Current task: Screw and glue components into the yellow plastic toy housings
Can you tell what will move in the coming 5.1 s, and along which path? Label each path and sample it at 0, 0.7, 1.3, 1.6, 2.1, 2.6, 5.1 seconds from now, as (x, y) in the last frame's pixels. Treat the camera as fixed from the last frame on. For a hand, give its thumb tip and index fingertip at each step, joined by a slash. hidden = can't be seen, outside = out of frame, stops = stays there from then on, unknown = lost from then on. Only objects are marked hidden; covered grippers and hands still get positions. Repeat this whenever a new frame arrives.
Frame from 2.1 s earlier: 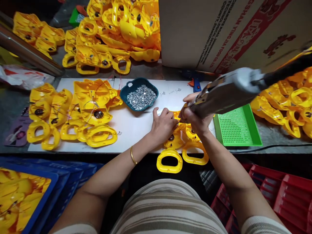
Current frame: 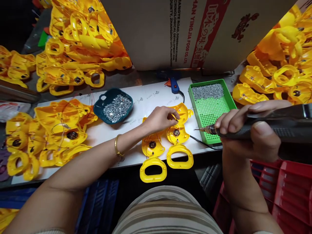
grey electric screwdriver: (273, 127) (257, 107) (261, 110) (259, 108) (256, 104) (255, 101) (211, 86)
left hand: (175, 122)/(179, 121) (184, 127)/(178, 123) (173, 126)/(178, 123) (175, 123)/(178, 122) (178, 119)/(179, 115) stops
right hand: (257, 125)/(258, 112) (227, 105)/(228, 98) (235, 106)/(233, 98) (233, 105)/(232, 97) (226, 100)/(231, 93) (231, 99)/(231, 91) (179, 103)/(184, 96)

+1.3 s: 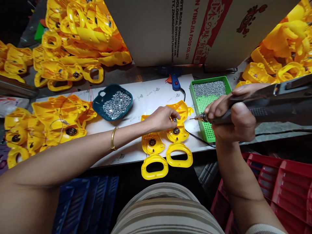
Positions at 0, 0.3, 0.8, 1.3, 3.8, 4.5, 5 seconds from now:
grey electric screwdriver: (268, 107) (266, 105) (263, 101) (262, 98) (214, 82) (275, 153) (270, 181)
yellow toy housing with loop handle: (153, 144) (153, 144) (153, 144) (153, 144) (153, 144) (156, 138) (154, 138)
left hand: (173, 124)/(179, 121) (175, 120)/(178, 119) (178, 116)/(180, 112) (180, 116)/(181, 114) (179, 116)/(179, 117) (157, 151)/(159, 123) (126, 104)/(120, 103)
right hand: (240, 103)/(238, 95) (238, 101)/(237, 94) (231, 96)/(235, 89) (236, 96)/(236, 87) (180, 100)/(186, 93) (221, 147)/(226, 134) (236, 175)/(242, 162)

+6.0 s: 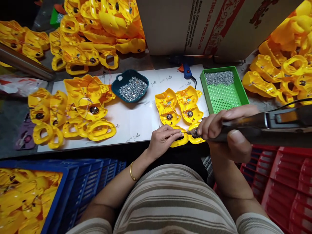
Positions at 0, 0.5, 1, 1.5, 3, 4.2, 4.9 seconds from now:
grey electric screwdriver: (263, 128) (248, 124) (249, 127) (259, 121) (257, 85) (263, 111) (244, 114)
left hand: (181, 135)/(182, 132) (181, 135)/(183, 132) (183, 137)/(183, 135) (186, 137)/(185, 130) (194, 143)/(193, 137) (139, 84)/(138, 82) (184, 130)/(187, 125)
right hand: (233, 133)/(231, 120) (224, 130)/(222, 121) (222, 132)/(219, 122) (235, 127)/(231, 114) (212, 98)/(214, 97) (246, 118)/(247, 105) (241, 123)/(234, 107)

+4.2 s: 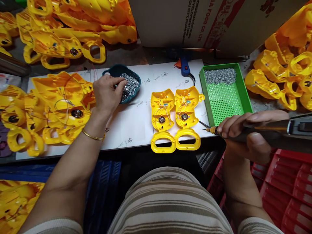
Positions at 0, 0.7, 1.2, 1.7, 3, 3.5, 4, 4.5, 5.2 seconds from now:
grey electric screwdriver: (278, 132) (259, 146) (263, 145) (258, 148) (249, 105) (254, 114) (259, 124) (265, 134) (260, 143)
left hand: (129, 83)/(128, 81) (180, 138)/(183, 133) (184, 140)/(185, 134) (182, 138)/(185, 137) (192, 152)/(197, 136) (188, 145)/(195, 137) (192, 151)/(198, 140) (129, 91)/(126, 86) (132, 93)/(126, 88)
right hand: (254, 137)/(256, 122) (253, 158)/(245, 134) (245, 154)/(242, 134) (243, 158)/(237, 136) (205, 114)/(207, 102) unknown

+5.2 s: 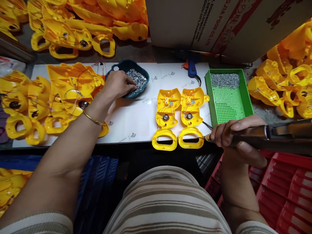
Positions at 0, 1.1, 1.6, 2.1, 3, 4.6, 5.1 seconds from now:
grey electric screwdriver: (271, 136) (253, 132) (237, 131) (228, 128) (226, 128) (220, 106) (217, 104)
left hand: (138, 89)/(132, 84) (156, 111)/(160, 108) (173, 132)/(177, 123) (174, 134)/(178, 124) (176, 136)/(180, 124) (169, 148)/(173, 133) (171, 149)/(175, 132)
right hand: (241, 147)/(238, 130) (233, 144)/(225, 124) (214, 144)/(213, 126) (204, 138)/(206, 123) (201, 140)/(200, 126) (182, 116)/(185, 103) (179, 115)/(180, 105)

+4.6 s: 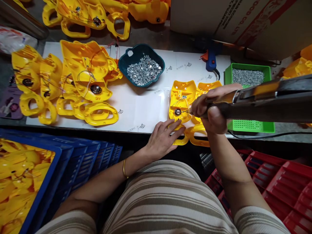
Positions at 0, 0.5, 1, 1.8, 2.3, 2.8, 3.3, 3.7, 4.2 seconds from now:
grey electric screwdriver: (261, 104) (252, 101) (259, 109) (274, 126) (270, 125) (266, 132) (264, 133) (258, 135) (252, 112)
left hand: (177, 143)/(183, 128) (178, 144)/(185, 128) (181, 147)/(186, 132) (150, 77)/(146, 73) (165, 102)/(166, 99) (179, 131)/(179, 130) (180, 132)/(182, 120) (180, 133)/(185, 121) (183, 133)/(168, 106)
right hand: (207, 111)/(212, 97) (201, 109)/(201, 100) unknown

